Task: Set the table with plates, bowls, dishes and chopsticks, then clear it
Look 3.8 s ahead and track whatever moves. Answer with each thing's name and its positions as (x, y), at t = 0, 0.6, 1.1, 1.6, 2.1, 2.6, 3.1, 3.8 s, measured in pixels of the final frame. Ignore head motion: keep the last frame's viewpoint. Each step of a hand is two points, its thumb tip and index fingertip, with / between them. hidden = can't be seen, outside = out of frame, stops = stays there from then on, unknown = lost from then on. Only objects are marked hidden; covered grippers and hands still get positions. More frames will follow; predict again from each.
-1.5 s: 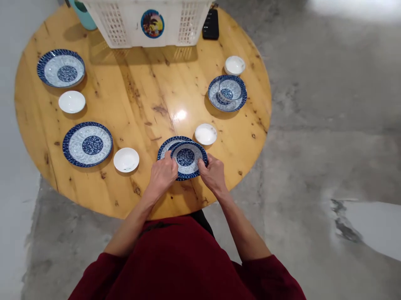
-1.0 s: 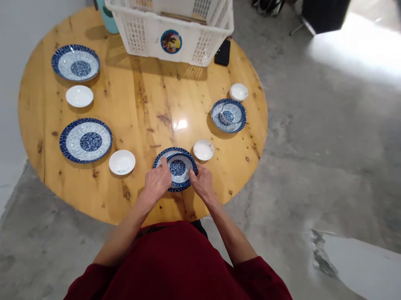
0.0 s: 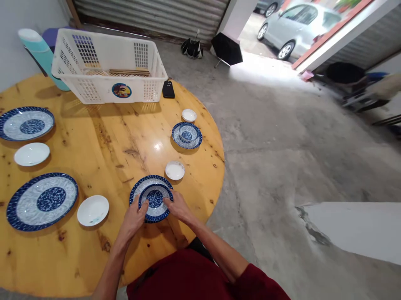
stack of blue patterned bowls: (155, 200) (209, 215) (269, 216) (256, 185) (232, 148) (203, 128) (191, 132) (189, 134)
left hand: (147, 198)/(147, 194) (202, 212)/(200, 208) (266, 215)/(257, 208) (252, 180)/(247, 184) (223, 150)/(220, 153) (197, 134)/(196, 138) (189, 134)/(180, 136) (187, 137)/(177, 141)
right hand: (165, 198)/(161, 198) (217, 214)/(211, 214) (274, 215)/(268, 219) (259, 182)/(255, 187) (237, 144)/(235, 149) (210, 121)/(210, 126) (197, 125)/(191, 128) (195, 128)/(187, 128)

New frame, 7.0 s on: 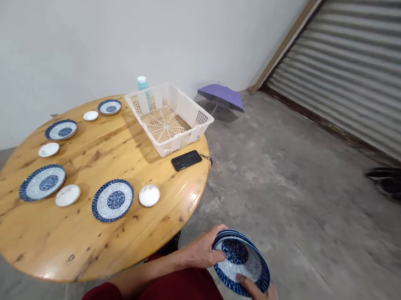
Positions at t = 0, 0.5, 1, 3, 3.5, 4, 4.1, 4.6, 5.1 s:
stack of blue patterned bowls: (240, 262) (238, 212) (244, 175) (143, 115) (144, 114) (144, 114) (144, 114) (147, 118) (149, 118)
left hand: (223, 260)/(232, 234) (231, 209)/(230, 198) (244, 177)/(230, 166) (144, 117)/(141, 120) (143, 115)/(143, 119) (153, 113)/(155, 115) (154, 112)/(156, 115) (149, 137)/(149, 140) (175, 172)/(176, 177)
right hand: (240, 268)/(238, 255) (238, 217)/(233, 212) (247, 177)/(236, 175) (149, 118)/(147, 116) (147, 117)/(147, 118) (147, 114)/(149, 117) (147, 115)/(149, 117) (150, 119)/(149, 120) (156, 104)/(158, 107)

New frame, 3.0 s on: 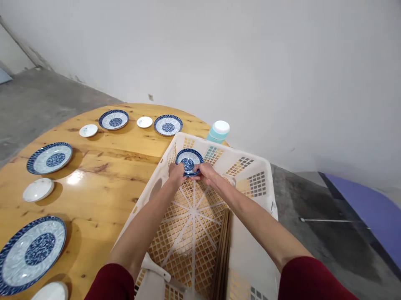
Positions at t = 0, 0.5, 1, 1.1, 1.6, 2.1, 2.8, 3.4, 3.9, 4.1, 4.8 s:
stack of blue patterned bowls: (189, 162) (189, 162) (190, 163) (190, 163) (191, 168) (195, 171) stops
left hand: (186, 166)/(183, 164) (187, 164)/(184, 165) (188, 188)/(186, 194) (187, 191)/(187, 197) (88, 276)/(103, 259) outside unknown
right hand: (192, 172)/(193, 166) (189, 169)/(190, 169) (192, 168)/(194, 171) (192, 168)/(193, 170) (193, 174)/(192, 172) (212, 173)/(211, 177) outside outside outside outside outside

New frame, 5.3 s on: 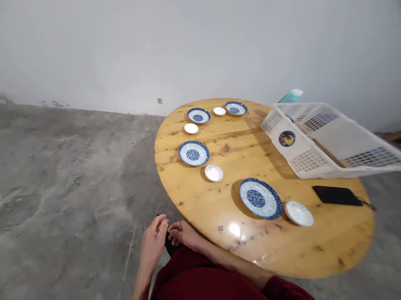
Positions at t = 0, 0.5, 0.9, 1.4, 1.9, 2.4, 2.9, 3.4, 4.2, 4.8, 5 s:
blue patterned plate: (236, 109) (236, 109) (236, 109) (236, 109) (236, 109) (236, 109) (239, 107) (241, 97) (197, 118) (202, 120) (202, 119)
left hand: (165, 220)/(167, 218) (147, 171)/(151, 176) (140, 139)/(143, 145) (151, 120)/(154, 128) (170, 100)/(170, 108) (209, 93)/(207, 97) (232, 99)/(230, 101) (230, 88)/(228, 90) (203, 105)/(199, 105) (208, 106)/(205, 107) (209, 106)/(207, 107)
right hand: (170, 233)/(167, 233) (150, 180)/(147, 181) (144, 162)/(143, 161) (149, 143)/(148, 142) (160, 122)/(160, 122) (177, 115)/(176, 121) (186, 109)/(182, 118) (191, 107)/(188, 116) (193, 113)/(188, 115) (195, 119)/(191, 119) (196, 118)/(192, 118)

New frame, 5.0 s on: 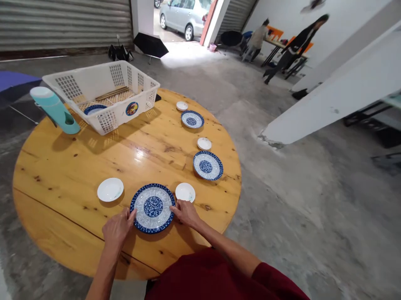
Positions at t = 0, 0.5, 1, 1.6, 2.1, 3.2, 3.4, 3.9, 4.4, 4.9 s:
blue patterned plate: (153, 208) (154, 213) (225, 217) (281, 201) (235, 166) (212, 164) (213, 162) (222, 163) (249, 135) (251, 117)
left hand: (135, 210)/(129, 219) (130, 215)/(131, 223) (195, 219)/(195, 225) (255, 200)/(255, 206) (219, 175)/(222, 181) unknown
right hand: (172, 207)/(178, 213) (169, 215)/(171, 220) (236, 218)/(235, 223) (290, 204)/(288, 210) (243, 164)/(244, 168) (218, 160)/(210, 155) (216, 161)/(211, 159) (223, 163)/(225, 164) (251, 135)/(248, 140) (253, 116)/(251, 121)

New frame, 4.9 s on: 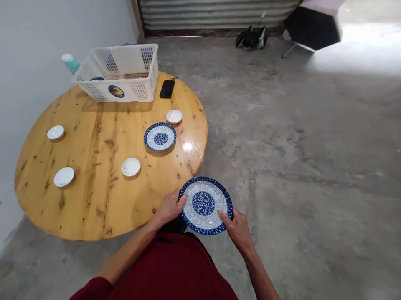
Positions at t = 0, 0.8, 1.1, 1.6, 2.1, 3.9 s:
blue patterned plate: (204, 205) (173, 142) (169, 140) (169, 142) (169, 141) (200, 122)
left hand: (185, 195)/(184, 198) (157, 148)/(158, 150) (154, 147)/(156, 150) (155, 150)/(157, 154) (156, 151)/(156, 153) (189, 120)/(182, 127)
right hand: (219, 210)/(219, 214) (184, 138)/(188, 143) (177, 134)/(180, 136) (175, 135)/(176, 133) (175, 136)/(180, 136) unknown

